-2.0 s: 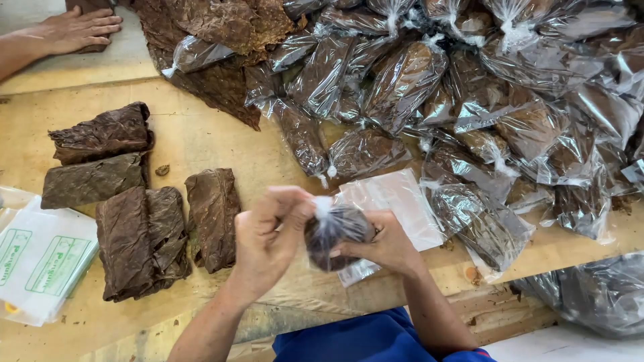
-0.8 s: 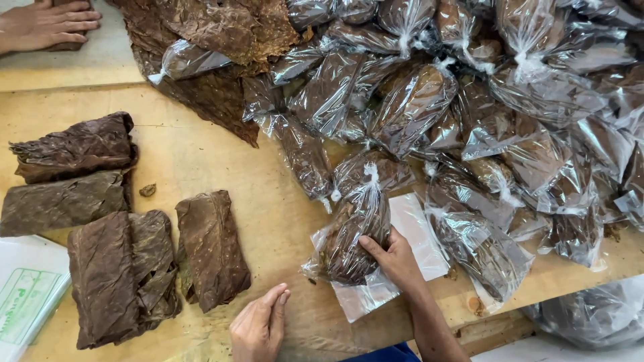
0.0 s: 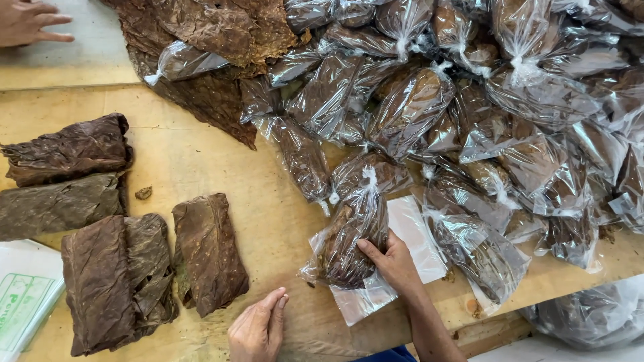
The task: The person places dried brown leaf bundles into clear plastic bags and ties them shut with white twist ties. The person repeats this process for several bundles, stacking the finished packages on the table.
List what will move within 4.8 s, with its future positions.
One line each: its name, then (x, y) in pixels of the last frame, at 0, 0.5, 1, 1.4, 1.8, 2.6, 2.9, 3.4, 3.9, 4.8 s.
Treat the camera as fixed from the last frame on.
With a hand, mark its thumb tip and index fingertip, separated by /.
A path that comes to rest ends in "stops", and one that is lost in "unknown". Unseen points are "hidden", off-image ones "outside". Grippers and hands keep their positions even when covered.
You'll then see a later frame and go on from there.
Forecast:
clear plastic bag: (408, 239) (408, 239) (408, 239) (408, 239) (408, 239) (408, 239) (408, 239) (408, 239) (382, 254) (434, 251)
left hand: (285, 299)/(281, 290) (284, 299)/(281, 288) (283, 299)/(282, 289) (284, 299)/(283, 288) (284, 300)/(283, 290) (286, 301)/(284, 291) (289, 303)/(288, 291) (289, 302)/(289, 291) (290, 302)/(290, 293) (370, 332)/(365, 304)
right hand: (359, 242)/(363, 230) (359, 241)/(362, 230) (358, 241)/(361, 230) (358, 242)/(361, 230) (358, 242)/(362, 232) (357, 180)/(354, 147) (378, 251)/(375, 224) (382, 254)/(394, 223) (399, 254)/(403, 230) (466, 225)/(476, 224)

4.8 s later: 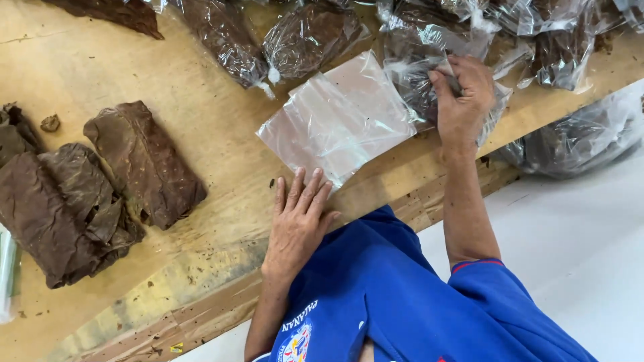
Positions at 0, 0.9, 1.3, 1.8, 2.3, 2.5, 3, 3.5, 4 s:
clear plastic bag: (387, 106) (354, 140) (357, 149) (340, 143) (342, 144) (343, 146) (342, 138) stops
right hand: (430, 70)/(442, 65) (392, 120)/(402, 115) (395, 145)/(404, 139) (360, 178)/(367, 176) (360, 177)/(367, 177) (362, 177)/(367, 177) (362, 172)/(367, 174) (360, 174)/(362, 174) (359, 168)/(366, 169)

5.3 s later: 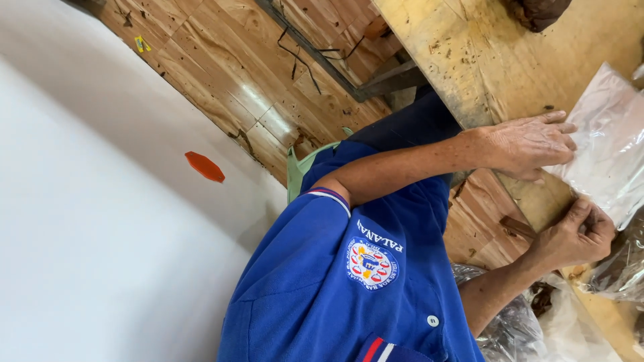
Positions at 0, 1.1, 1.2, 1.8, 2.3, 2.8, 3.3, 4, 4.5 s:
clear plastic bag: (609, 151) (602, 149) (601, 147) (631, 152) (635, 161) (642, 161) (642, 161) outside outside
right hand: (590, 197)/(585, 203) (589, 191)/(587, 203) (587, 192)/(586, 202) (592, 196)/(590, 202) (588, 198)/(589, 205) (593, 197)/(590, 204) (595, 198)/(593, 204) outside outside

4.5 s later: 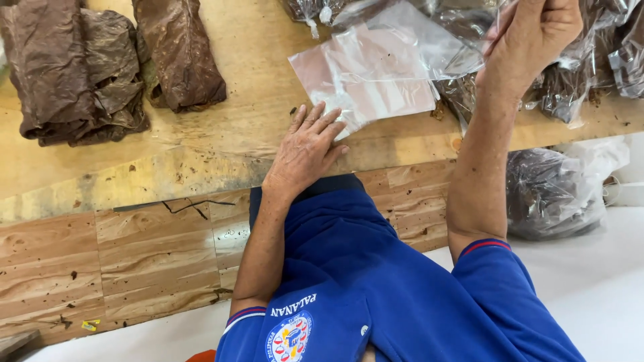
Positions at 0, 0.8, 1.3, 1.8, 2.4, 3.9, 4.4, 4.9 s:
clear plastic bag: (428, 45) (482, 6) outside (366, 49) (376, 41) (352, 95) (387, 85) (349, 52)
left hand: (345, 149)/(342, 124) (382, 57)/(378, 60) outside/(314, 3) (347, 6)/(327, 25) (350, 53)/(339, 22) (361, 58)/(358, 48) (362, 91)/(359, 55) (362, 53)/(352, 35)
right hand: outside/(518, 13) outside/(538, 2) outside (383, 48)/(401, 15) (418, 14)/(427, 4) (382, 74)/(388, 70) (419, 54)/(427, 55) (409, 73)/(420, 76)

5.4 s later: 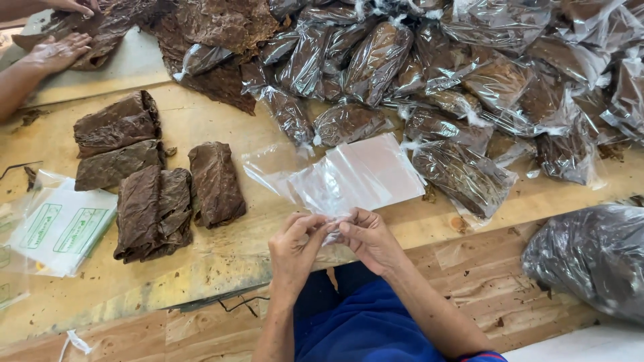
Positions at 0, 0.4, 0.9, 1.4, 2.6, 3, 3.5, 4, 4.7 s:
clear plastic bag: (297, 186) (333, 228) (348, 244) (369, 230) (354, 135) (338, 146) (315, 148) (307, 127) (277, 130)
folded brown leaf bundle: (216, 184) (216, 184) (216, 184) (214, 181) (243, 221) (250, 210) (313, 193) (306, 204) (294, 206)
left hand: (331, 227)/(328, 220) (298, 228)/(299, 225) (330, 244)/(330, 252) (221, 199)/(205, 197) (244, 216)/(227, 201) (247, 213)/(236, 186) (299, 200)/(285, 153) (310, 193)/(300, 177) (271, 184)/(262, 159)
right hand: (342, 227)/(346, 221) (373, 227)/(364, 228) (379, 236)/(387, 225) (396, 215)/(408, 207) (346, 139)/(349, 110) (336, 138)/(337, 110) (314, 140)/(296, 112) (304, 169)/(264, 167) (299, 156)/(293, 149)

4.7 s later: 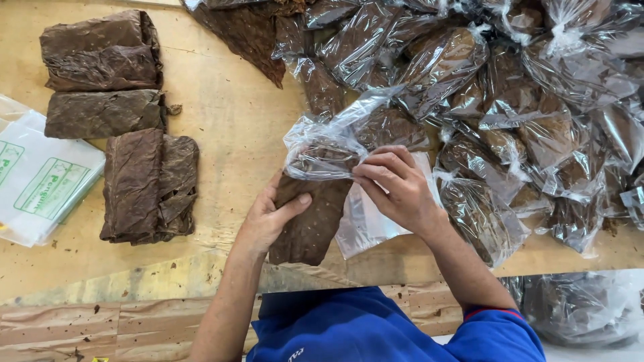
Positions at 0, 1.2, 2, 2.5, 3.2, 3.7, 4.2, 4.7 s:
clear plastic bag: (337, 141) (368, 159) (345, 192) (340, 182) (355, 210) (381, 213) (349, 197) (320, 206)
folded brown leaf bundle: (315, 206) (339, 242) (339, 220) (332, 212) (354, 210) (380, 210) (346, 186) (320, 200)
left hand: (311, 196)/(303, 160) (348, 240)/(347, 214) (325, 205)/(327, 189) (330, 255)/(305, 196) (322, 244)/(325, 234) (354, 240)/(348, 223) (310, 221)/(316, 238) (284, 225)/(296, 219)
right hand: (354, 177)/(352, 171) (338, 208)/(335, 195) (338, 267)/(343, 263) (331, 268)/(350, 254) (316, 275)/(325, 278) (318, 284)/(332, 282) (307, 299)/(317, 294) (304, 296)/(308, 296)

